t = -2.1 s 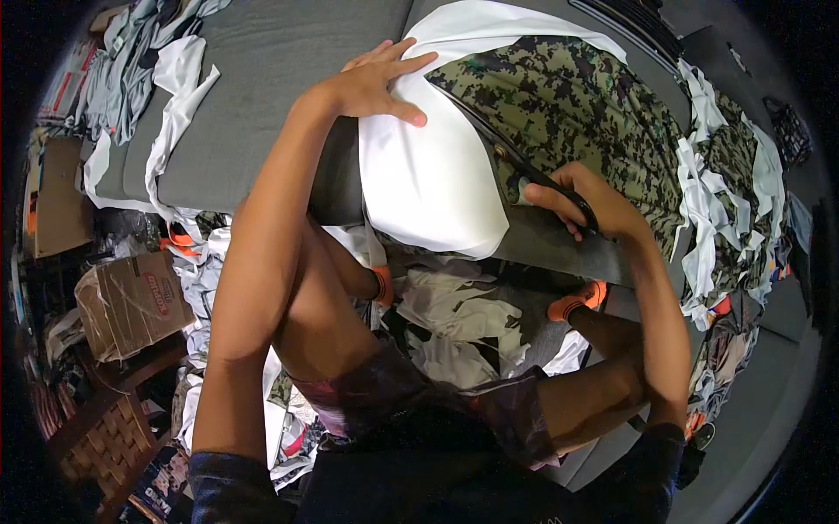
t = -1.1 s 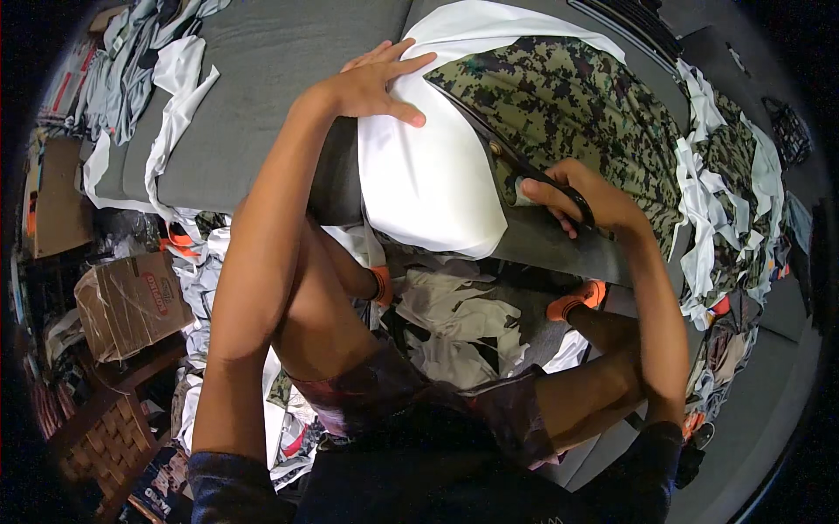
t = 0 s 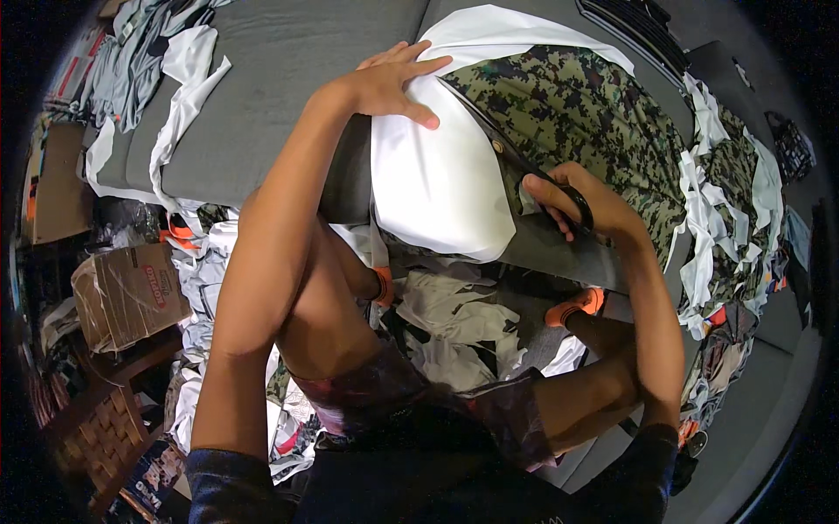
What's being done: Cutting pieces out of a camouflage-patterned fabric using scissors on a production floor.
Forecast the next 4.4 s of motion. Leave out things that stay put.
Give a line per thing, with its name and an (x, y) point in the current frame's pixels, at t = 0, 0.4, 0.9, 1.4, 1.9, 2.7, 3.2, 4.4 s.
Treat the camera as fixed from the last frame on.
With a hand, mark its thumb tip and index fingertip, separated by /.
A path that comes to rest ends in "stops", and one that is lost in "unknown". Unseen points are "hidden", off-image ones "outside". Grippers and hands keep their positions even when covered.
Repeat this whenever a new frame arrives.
large black scissors: (516, 157) (510, 159) (503, 158) (499, 160) (504, 165) (508, 148) (486, 122) (579, 174)
smaller camouflage fabric piece with white edge: (583, 118) (583, 118) (583, 118) (583, 118) (583, 118) (583, 118) (583, 118) (643, 156)
large camouflage fabric with wide white border: (437, 189) hidden hidden hidden (435, 185) (432, 176) (427, 175) (364, 160)
right hand: (522, 184)/(559, 222) (521, 179)/(554, 219) (510, 177)/(542, 222) (501, 185)/(536, 228) (512, 194)/(537, 233) (529, 175)/(547, 215) (495, 145)/(513, 193) (587, 200)/(590, 233)

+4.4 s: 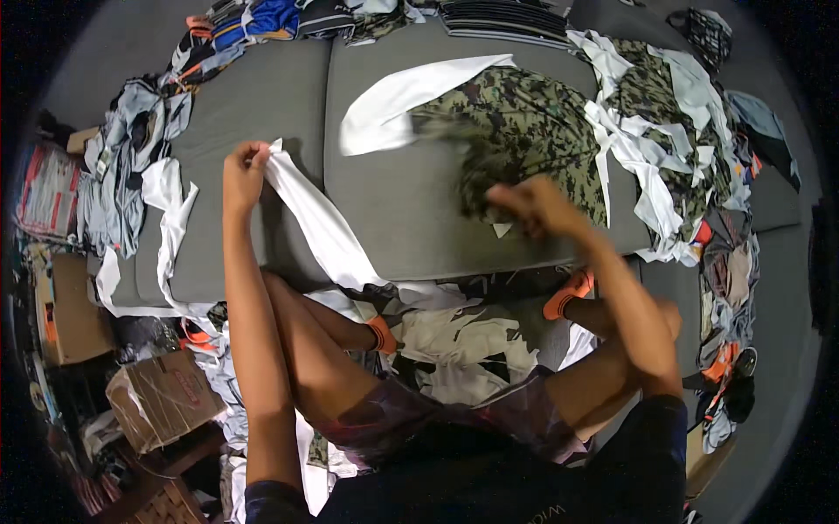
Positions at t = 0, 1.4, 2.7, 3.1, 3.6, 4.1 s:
large black scissors: (490, 173) (654, 164) (678, 266) (678, 266) (678, 266) hidden
smaller camouflage fabric piece with white edge: (518, 131) (781, 223) stops
large camouflage fabric with wide white border: (325, 229) (326, 248) (540, 246) (529, 246) (546, 241) (515, 245)
left hand: (265, 152)/(270, 148) (308, 167)/(323, 137) (477, 240)/(468, 243) (401, 219)/(386, 207) (464, 258)/(461, 249) (239, 209)/(242, 163)
right hand: (507, 191)/(526, 218) (664, 142)/(657, 162) (695, 111)/(672, 106) (719, 136)/(698, 131) (706, 134)/(686, 127) (762, 156)/(745, 143)

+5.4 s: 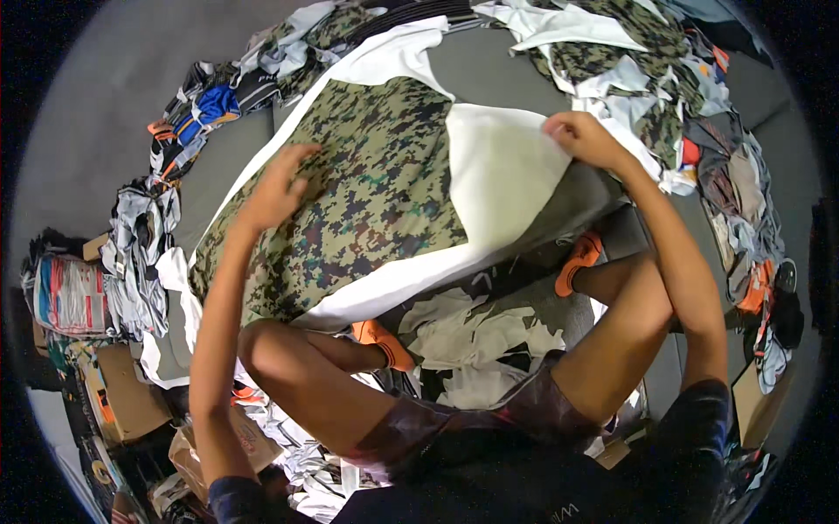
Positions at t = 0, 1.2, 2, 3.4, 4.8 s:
large black scissors: hidden hidden hidden (554, 204) (494, 329)
large camouflage fabric with wide white border: (374, 183) (355, 196) (375, 197) (360, 205) (346, 220)
left hand: (299, 180)/(319, 146) (427, 261)/(441, 243) (313, 118)/(306, 115) (355, 224)/(354, 192) (420, 243)/(435, 222)
right hand: (565, 130)/(554, 123) (569, 152)/(570, 153) (564, 159)/(565, 155) (557, 207)/(582, 186) (469, 376)/(484, 370)

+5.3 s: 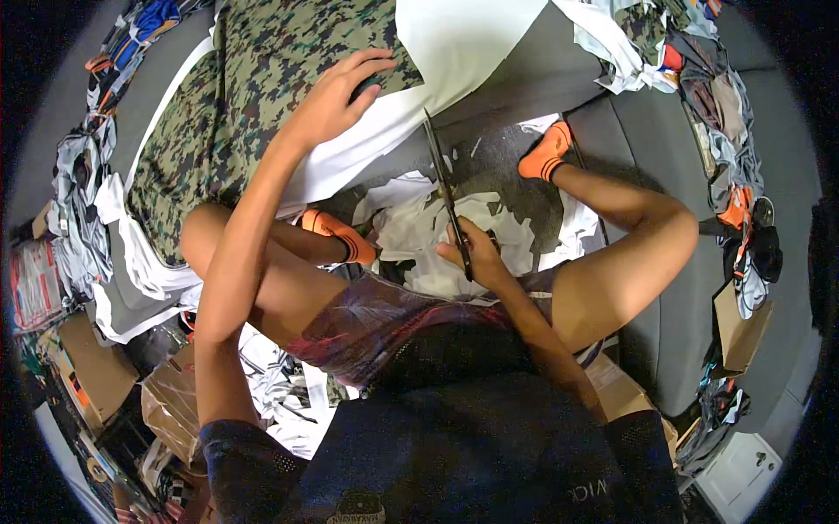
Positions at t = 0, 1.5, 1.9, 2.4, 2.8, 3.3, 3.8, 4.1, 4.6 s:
large black scissors: (447, 196) (448, 188) (450, 182) (451, 173) (451, 176) (455, 179) (451, 165) stops
large camouflage fabric with wide white border: (282, 85) (277, 104) stops
left hand: (373, 87)/(393, 64) (390, 90)/(404, 63) (397, 88)/(410, 60) (426, 95)/(441, 53) unknown
right hand: (437, 249)/(454, 243) (432, 234)/(449, 248) (434, 226)/(449, 242) (432, 221)/(459, 239) (433, 223)/(462, 241) (436, 226)/(463, 242) (434, 217)/(459, 231) stops

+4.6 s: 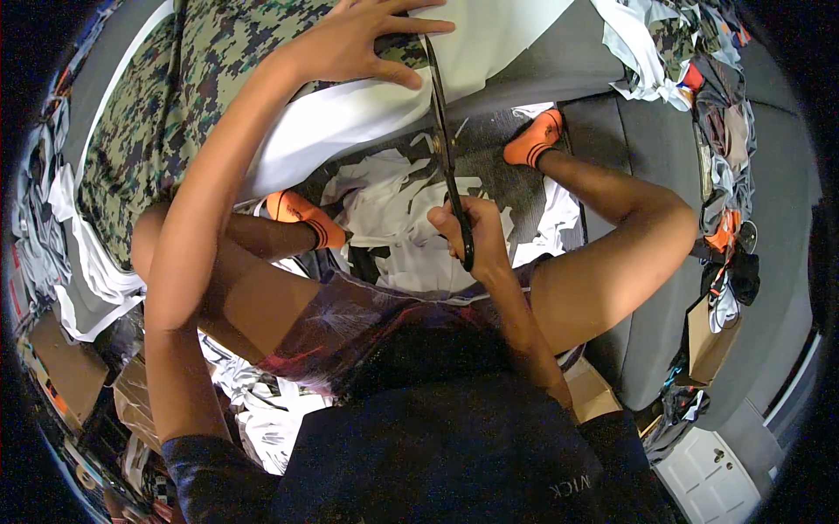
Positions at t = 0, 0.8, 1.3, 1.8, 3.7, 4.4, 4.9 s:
large black scissors: (446, 157) (449, 160) (459, 162) (464, 163) hidden (457, 125) (457, 126)
large camouflage fabric with wide white border: (236, 72) (234, 71) (234, 71) (233, 71) hidden hidden (241, 44)
right hand: (425, 216)/(443, 230) (434, 217)/(461, 241) (444, 217)/(475, 245) (447, 219)/(479, 246) unknown

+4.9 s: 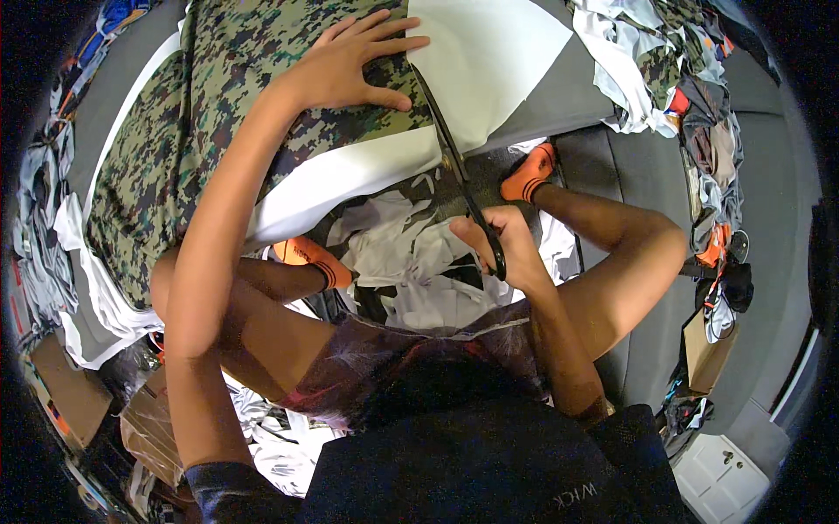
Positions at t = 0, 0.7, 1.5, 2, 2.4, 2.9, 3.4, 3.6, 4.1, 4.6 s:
large black scissors: (460, 178) (459, 177) (458, 168) (462, 167) (462, 167) (433, 164) (418, 149) (413, 148) (421, 148) (477, 174)
large camouflage fabric with wide white border: (252, 92) hidden hidden hidden (253, 92) (252, 98) (255, 101) (254, 96) (269, 83) (268, 80)
right hand: (452, 226)/(482, 254) (450, 227)/(479, 254) (448, 218)/(484, 250) (454, 214)/(493, 248) (456, 215)/(495, 251) (426, 206)/(439, 248) (410, 181)/(417, 232) (410, 180)/(414, 230) (407, 186)/(418, 233) (478, 229)/(497, 255)

